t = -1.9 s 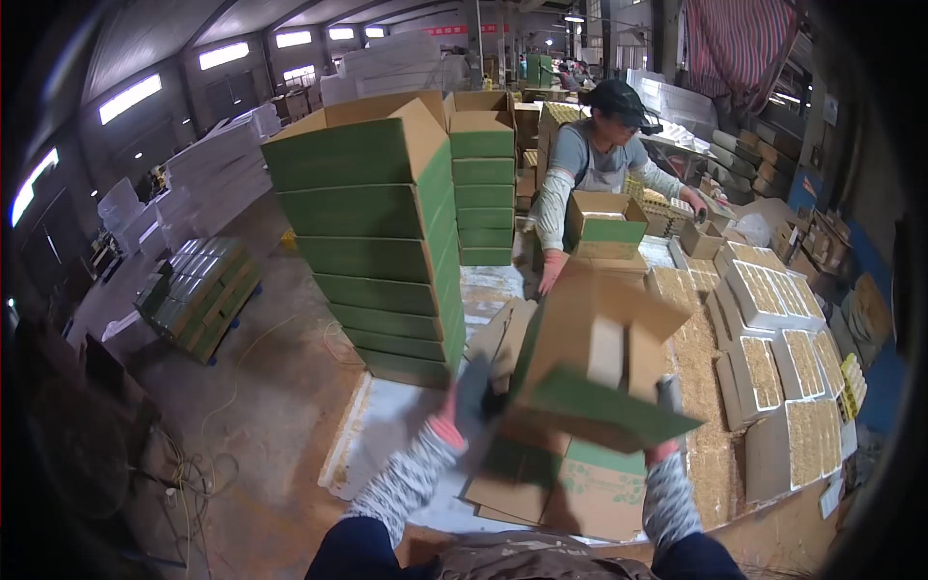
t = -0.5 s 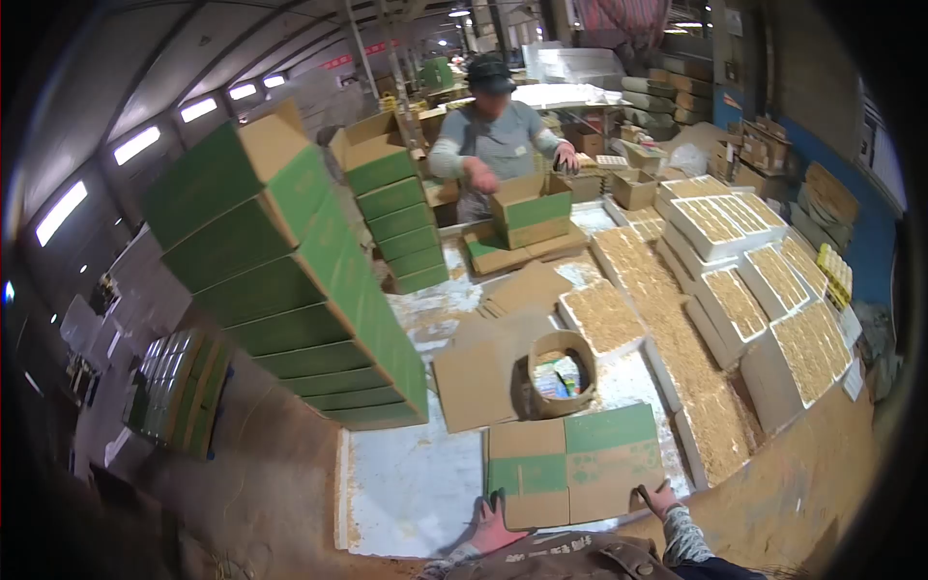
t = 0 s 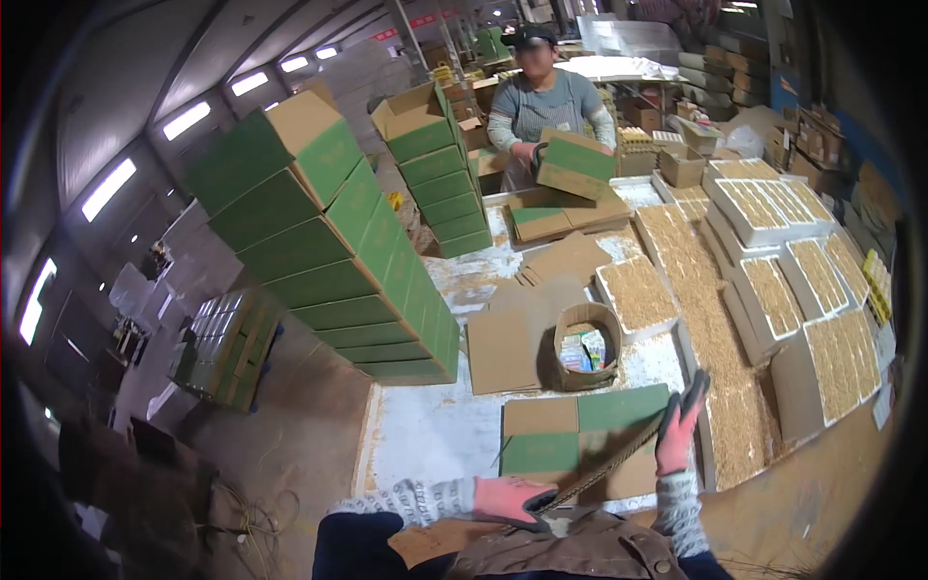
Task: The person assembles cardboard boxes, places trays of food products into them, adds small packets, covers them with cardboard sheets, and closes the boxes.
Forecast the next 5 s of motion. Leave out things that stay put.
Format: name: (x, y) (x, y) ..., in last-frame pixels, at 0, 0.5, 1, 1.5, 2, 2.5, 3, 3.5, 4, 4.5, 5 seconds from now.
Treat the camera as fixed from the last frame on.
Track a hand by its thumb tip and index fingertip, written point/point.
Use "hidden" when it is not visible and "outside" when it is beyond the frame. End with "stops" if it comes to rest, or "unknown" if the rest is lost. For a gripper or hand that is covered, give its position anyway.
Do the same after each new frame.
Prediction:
green and brown cardboard box: (602, 467) (582, 449) (586, 453) (578, 441) (564, 445) (577, 461) (583, 453) (583, 453) (583, 453) (583, 453) (581, 437)
white foam tray of food: (735, 428) (735, 428) (735, 428) (735, 428) (728, 415) (587, 428) (576, 438) (576, 438) hidden hidden hidden
brown cardboard sheet: (502, 349) (502, 349) (502, 349) (502, 349) (502, 349) (502, 349) (501, 346) (503, 330) (575, 421) (578, 440) hidden
left hand: (533, 520)/(553, 484) (524, 512)/(546, 459) (540, 446)/(537, 428) (522, 413)/(519, 400) (509, 413)/(507, 401) (512, 420)/(506, 409) (486, 374)/(456, 364) (488, 351)/(477, 333) (540, 467)/(562, 458) (501, 443)/(506, 413) (528, 435)/(537, 429)
right hand: (676, 398)/(705, 378) (587, 454)/(582, 435) (643, 450)/(668, 430) (745, 456)/(766, 460) (745, 457)/(757, 443) (636, 447)/(646, 418) (599, 381)/(614, 379) (593, 343)/(607, 335) (658, 427)/(659, 395) (662, 423)/(677, 384) (642, 420)/(645, 411)

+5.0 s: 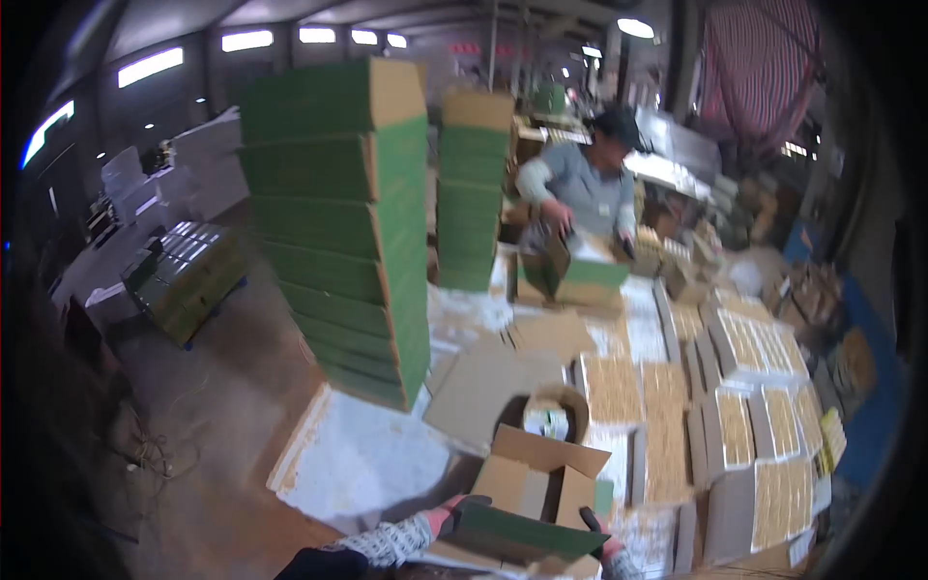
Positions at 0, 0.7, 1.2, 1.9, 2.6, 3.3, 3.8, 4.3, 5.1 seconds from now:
green and brown cardboard box: (525, 507) (348, 43) (354, 77) stops
green and brown cardboard box: (647, 506) (647, 506) (647, 506) (581, 547) (549, 511) (523, 496) (512, 512) (506, 532) (529, 514)
white foam tray of food: (664, 467) (664, 467) (664, 467) (664, 467) (664, 467) (664, 467) (668, 452) (596, 481) (518, 515)
left hand: (480, 493)/(484, 489) (245, 139)/(258, 126) (234, 192)/(217, 183) outside/(474, 552) (477, 530)/(499, 471) (454, 470)/(453, 451) (453, 486)/(458, 470) (491, 473)/(495, 460) (474, 493)/(470, 472)
right hand: (585, 508)/(587, 499) (465, 37)/(470, 61) (497, 248)/(497, 217) (678, 513)/(689, 494) (547, 512)/(540, 501) (567, 552)/(584, 525) (658, 472)/(672, 491) (619, 547)/(636, 525) (563, 526)/(577, 511)

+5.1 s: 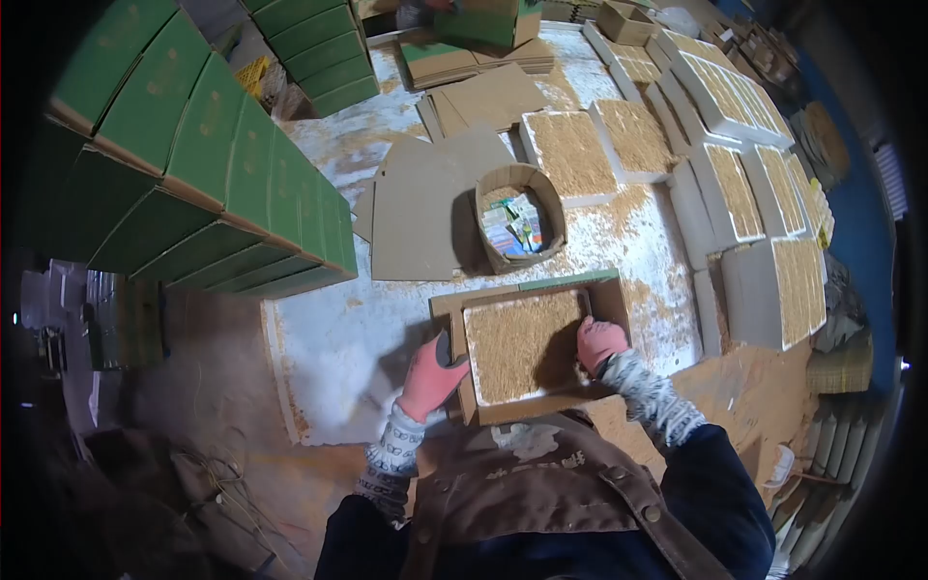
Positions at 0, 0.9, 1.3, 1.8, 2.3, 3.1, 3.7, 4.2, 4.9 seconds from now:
green and brown cardboard box: (539, 351) (531, 349) (531, 349) (533, 353) outside hidden hidden hidden hidden
green and brown cardboard box: (529, 286) (529, 286) (529, 286) (529, 286) (529, 286) (529, 286) (529, 286) (579, 336) (595, 349)
brown cardboard sheet: (418, 215) (456, 211) (522, 344) hidden hidden hidden hidden hidden hidden
left hand: (467, 360)/(451, 332) (434, 300)/(430, 269) (511, 402)/(526, 381) (486, 377)/(462, 332) (148, 259)/(133, 218) unknown
right hand: (581, 345)/(590, 321) (568, 358)/(557, 333) (566, 381)/(561, 350) (575, 333)/(580, 315) (685, 103)/(642, 72) unknown

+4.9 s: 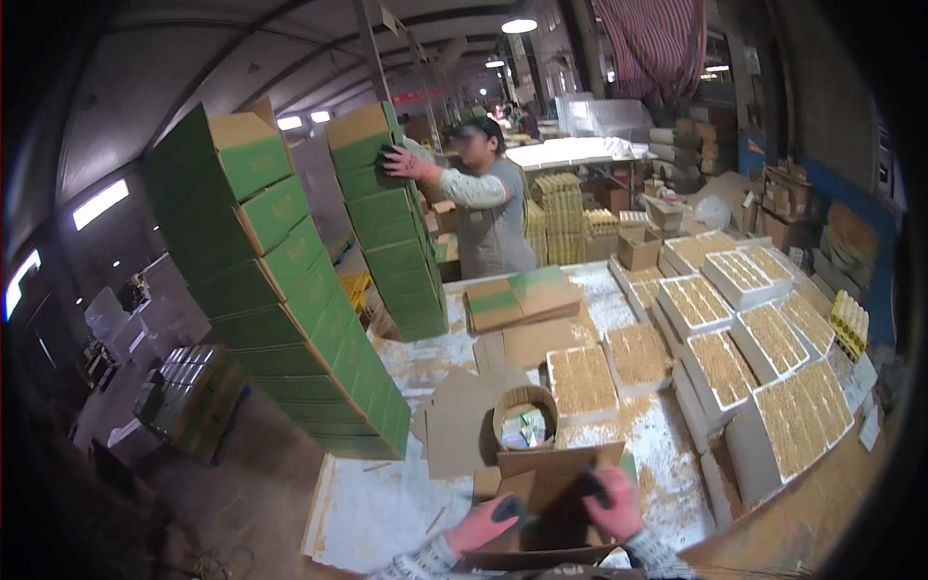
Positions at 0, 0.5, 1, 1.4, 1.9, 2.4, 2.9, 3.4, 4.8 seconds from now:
green and brown cardboard box: (551, 507) (560, 518) (540, 499) (542, 514) (540, 514) (522, 543) (552, 513) (538, 520) (538, 520)
white foam tray of food: (787, 428) (787, 428) (787, 428) (787, 428) (781, 420) (575, 479) (549, 516) (536, 523) hidden
left hand: (516, 523)/(520, 508) (515, 533)/(499, 492) (466, 494)/(471, 469) (491, 504)/(481, 490) (487, 502)/(481, 492) (485, 493)/(488, 487) (496, 516)/(486, 496) (441, 462)/(420, 452) (479, 531)/(483, 508)
right hand: (589, 501)/(592, 476) (598, 443)/(607, 421) (603, 535)/(614, 515) (801, 466)/(818, 469) (792, 447)/(808, 452) (637, 525)/(636, 510) (591, 527)/(612, 495) (535, 421)/(538, 410) (601, 498)/(612, 476)

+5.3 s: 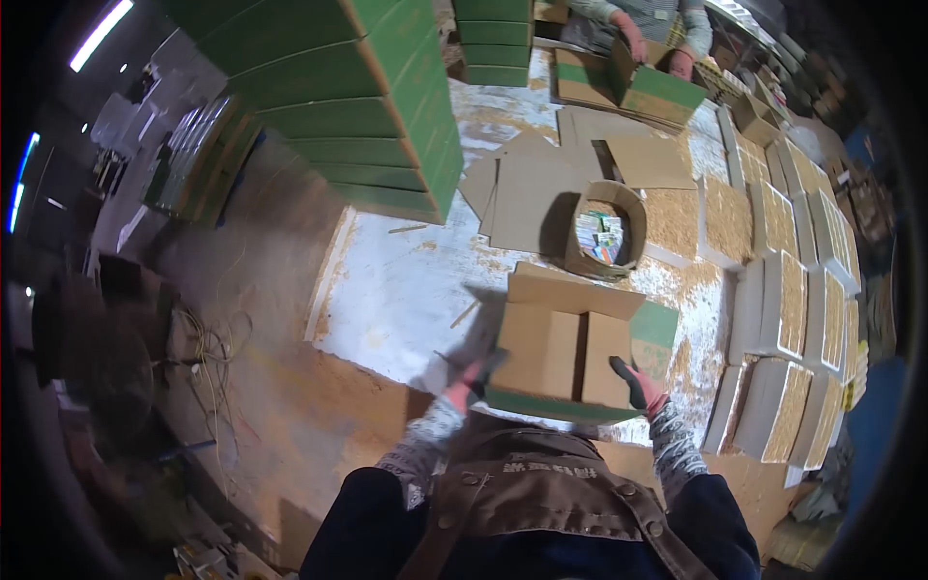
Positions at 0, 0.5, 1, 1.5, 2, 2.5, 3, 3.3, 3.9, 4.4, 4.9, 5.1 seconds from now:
green and brown cardboard box: (563, 348) (390, 268) stops
green and brown cardboard box: (652, 341) (586, 341) (650, 400) (624, 381) (607, 362) (613, 389) (631, 337) (588, 352) (584, 342) (587, 340) (560, 395) (584, 403)
white foam tray of food: (783, 410) (783, 410) (783, 410) (783, 410) (783, 410) (783, 410) (783, 410) (783, 410) (787, 410) (780, 421) (625, 360) (622, 354)
left hand: (485, 353)/(497, 338) (512, 395)/(496, 357) (537, 448)/(545, 405) (577, 422)/(586, 384) (566, 364)/(535, 307) (560, 350)/(548, 297) (535, 342)/(562, 312) (535, 324)/(529, 303) (531, 316)/(518, 296) (538, 313)/(524, 295) (534, 309)/(533, 296) (548, 317)/(547, 299)
right hand: (612, 367)/(610, 351) (580, 346)/(608, 326) (731, 389)/(744, 381) (627, 402)/(632, 374) (662, 341)/(688, 316) (677, 320)/(706, 296) (646, 411)/(665, 388) (738, 443)/(756, 462) (778, 438)/(771, 444) (761, 449)/(765, 448) (663, 398)/(668, 370) (663, 389)/(673, 356)

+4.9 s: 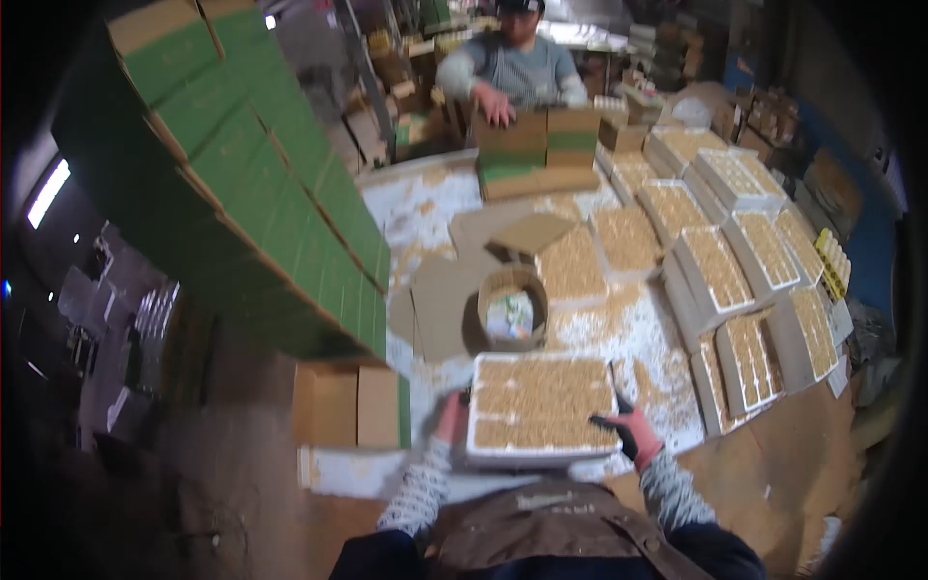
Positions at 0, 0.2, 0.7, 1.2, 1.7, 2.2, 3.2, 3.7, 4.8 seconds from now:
green and brown cardboard box: (536, 461) (556, 458) (551, 417) (548, 416) (548, 416) (548, 416) (503, 405) (359, 390) hidden
white foam tray of food: (544, 407) (548, 404) (537, 401) (508, 407) (508, 407) hidden hidden hidden hidden
brown cardboard sheet: (447, 307) (447, 307) (447, 307) (447, 307) (443, 304) (531, 403) hidden hidden hidden
left hand: (476, 400)/(473, 391) (483, 402)/(478, 388) (484, 405)/(471, 387) (451, 353)/(433, 341) (428, 332)/(403, 321) (538, 450)/(545, 443) (407, 431)/(398, 417) (299, 440)/(306, 426) outside
right hand: (608, 421)/(601, 396) (608, 414)/(609, 382) (590, 417)/(599, 383) (530, 302)/(524, 298) (542, 390)/(523, 368) (578, 418)/(574, 390) (566, 397)/(557, 398) (414, 406)/(409, 388) outside

